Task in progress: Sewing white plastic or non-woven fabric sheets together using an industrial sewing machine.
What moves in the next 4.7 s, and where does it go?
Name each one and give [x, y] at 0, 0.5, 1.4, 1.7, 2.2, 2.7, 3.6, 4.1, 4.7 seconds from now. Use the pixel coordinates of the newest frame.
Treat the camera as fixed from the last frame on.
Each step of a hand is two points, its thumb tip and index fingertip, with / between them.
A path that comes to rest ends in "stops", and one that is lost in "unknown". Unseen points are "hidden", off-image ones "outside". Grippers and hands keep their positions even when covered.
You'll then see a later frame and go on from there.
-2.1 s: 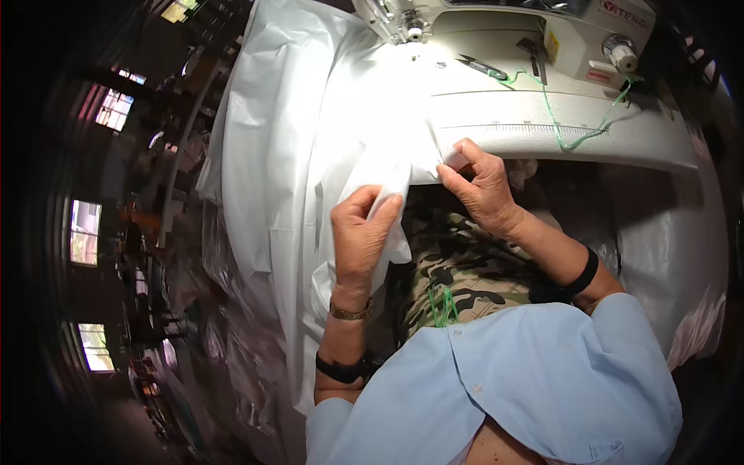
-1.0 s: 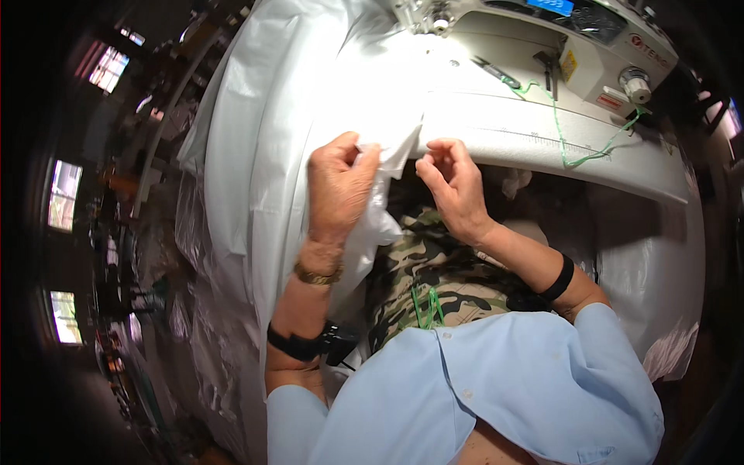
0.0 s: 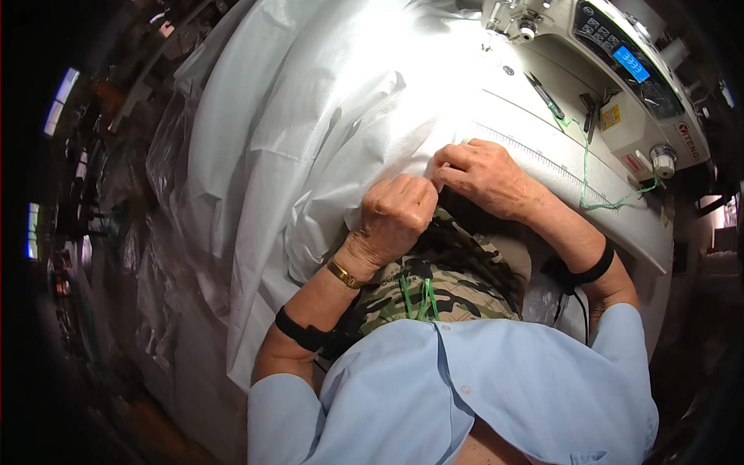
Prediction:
white woven sack: [320, 128] [320, 159] [322, 174] [319, 176] [315, 175] [313, 178] [312, 179] [312, 181] [321, 159]
left hand: [427, 192]/[418, 203] [437, 200]/[463, 188] [433, 185]/[447, 192] [430, 188]/[443, 199] [432, 185]/[439, 199] [426, 179]/[426, 214] [431, 182]/[441, 216] [434, 180]/[446, 209] [502, 314]/[510, 259]
right hand: [450, 185]/[437, 175] [455, 186]/[446, 176] [466, 188]/[458, 172] [450, 186]/[441, 172] [447, 183]/[441, 173] [454, 185]/[444, 175] [461, 189]/[456, 180] [451, 183]/[442, 173] [455, 193]/[446, 177]

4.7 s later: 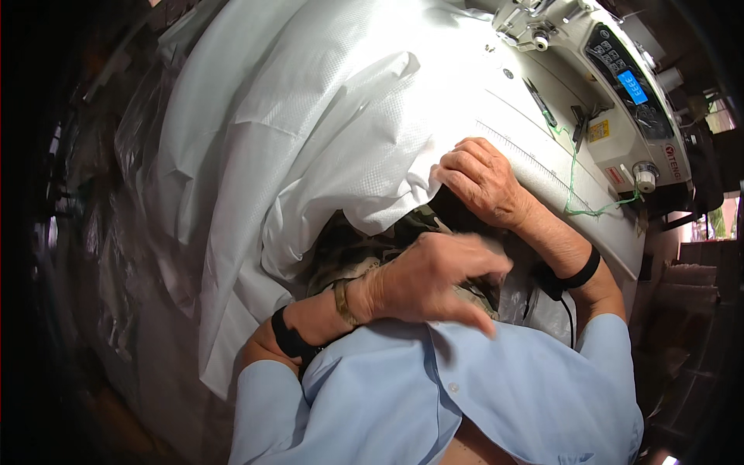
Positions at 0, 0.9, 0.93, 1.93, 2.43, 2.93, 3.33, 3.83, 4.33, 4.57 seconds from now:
white woven sack: [308, 139] [320, 86] [323, 83] [360, 41] [366, 33] [367, 24] [359, 22] [364, 29] [355, 31] [347, 26]
left hand: [502, 313]/[504, 259] [427, 197]/[430, 189] [429, 197]/[431, 189] [419, 161]/[423, 166] [436, 164]/[440, 167] [466, 107]/[461, 111] [481, 82]/[477, 83] [446, 105]/[451, 103] [450, 110]/[459, 104] [461, 99]/[461, 96]
right hand: [447, 188]/[441, 172] [462, 131]/[459, 130] [460, 132]/[458, 130] [458, 93]/[468, 83] [460, 98]/[477, 87] [460, 88]/[478, 72] [477, 79]/[475, 72] [479, 83]/[469, 78] [475, 88]/[470, 88] [477, 84]/[473, 80]

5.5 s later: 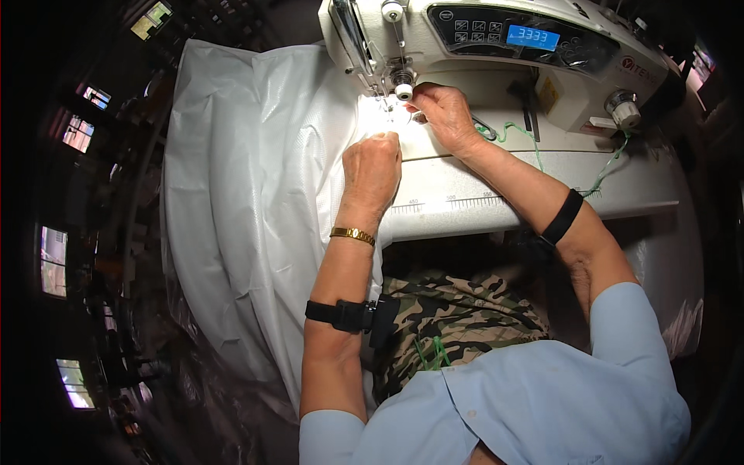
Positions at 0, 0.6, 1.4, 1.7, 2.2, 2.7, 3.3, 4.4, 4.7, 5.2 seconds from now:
white woven sack: [262, 198] [271, 204] [269, 217] [264, 211] [254, 202] [254, 201] [317, 222] [258, 310] outside [303, 441]
black thread snips: [484, 129] [484, 129] [454, 117] [449, 122] [397, 130] [404, 142] hidden [464, 139] stops
left hand: [392, 149]/[389, 151] [396, 170]/[393, 166] [376, 122]/[371, 119] [346, 125]/[342, 124] [353, 147]/[350, 148] [358, 144]/[350, 145] [272, 369]/[237, 353] [342, 442]/[345, 442] outside outside
right hand: [406, 96]/[404, 102] [408, 95]/[405, 104] [455, 125]/[467, 102] [453, 128]/[466, 118] [403, 137]/[413, 127] [408, 148]/[413, 137] [289, 127]/[297, 87] [316, 309]/[301, 307] [300, 200]/[297, 188] [315, 198]/[309, 180]

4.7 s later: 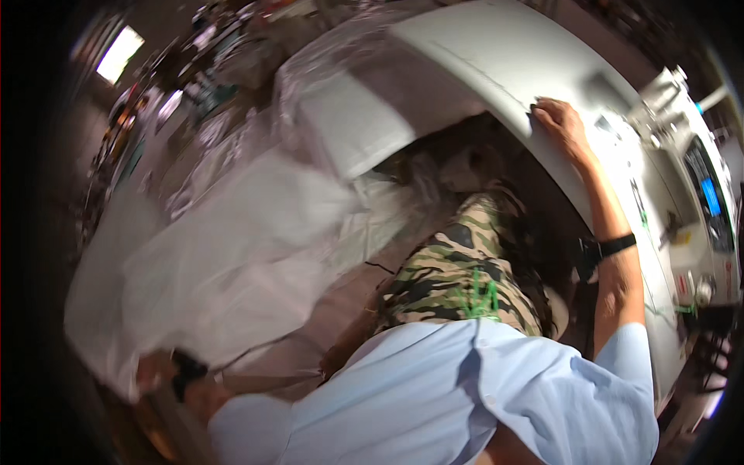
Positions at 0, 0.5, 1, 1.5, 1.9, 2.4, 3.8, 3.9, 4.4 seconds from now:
white woven sack: [221, 267] [271, 238] [271, 238] [271, 238] [271, 238] [271, 238] hidden hidden hidden
white woven sack: [360, 110] [360, 110] [386, 89] [390, 93] [418, 99] [472, 139] [512, 189] stops
left hand: [189, 330]/[190, 333] [201, 264]/[200, 270] [393, 145]/[385, 133] [373, 122]/[369, 126] [379, 172]/[376, 177] [397, 274]/[395, 275] [510, 261]/[501, 260] stops
right hand: [536, 111]/[536, 105] [544, 122]/[547, 111] [544, 129]/[549, 114] [548, 126]/[549, 113] [464, 195]/[465, 187] [493, 183]/[489, 185] [515, 261]/[510, 264] [514, 261]/[510, 264] [510, 261]/[506, 258]

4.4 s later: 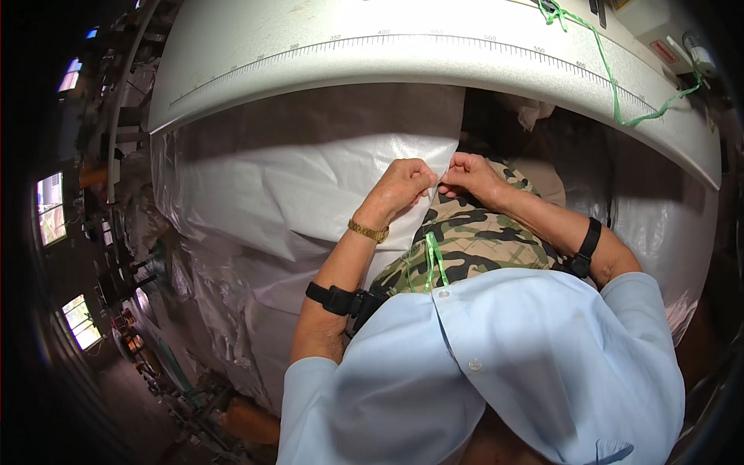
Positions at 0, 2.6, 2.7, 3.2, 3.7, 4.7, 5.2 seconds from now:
white woven sack: [320, 186] [286, 192] [389, 108] [400, 176] [377, 175] [600, 230] [600, 230]
clear plastic liner bag: hidden hidden hidden hidden [589, 224] [707, 258] [695, 169]
right hand: [439, 176]/[435, 172] [521, 221]/[527, 225] [537, 216]/[542, 227] [552, 215]/[557, 230] [581, 249]/[586, 247] unknown

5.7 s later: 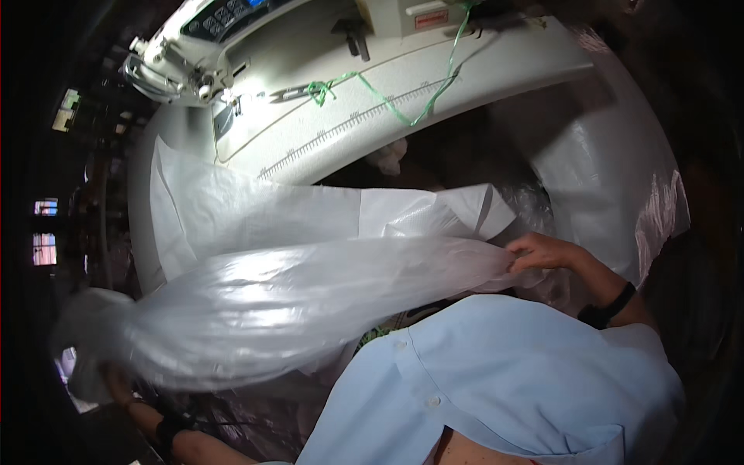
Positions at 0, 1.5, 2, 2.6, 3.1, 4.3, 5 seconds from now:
clear plastic liner bag: [291, 302] [337, 226] [289, 257] [304, 296] [299, 259] [254, 261] [217, 251]
left hand: [113, 345]/[117, 350] [167, 257]/[134, 204] [105, 350]/[95, 346] [329, 308]/[312, 275] [271, 284]/[280, 282] [189, 258]/[207, 249] [162, 276]/[180, 267]
right hand: [514, 274]/[507, 261] [170, 195]/[215, 184] [379, 212]/[355, 194] [409, 240]/[392, 215] [391, 198]/[381, 186] [401, 190]/[411, 189] [271, 206]/[271, 212]

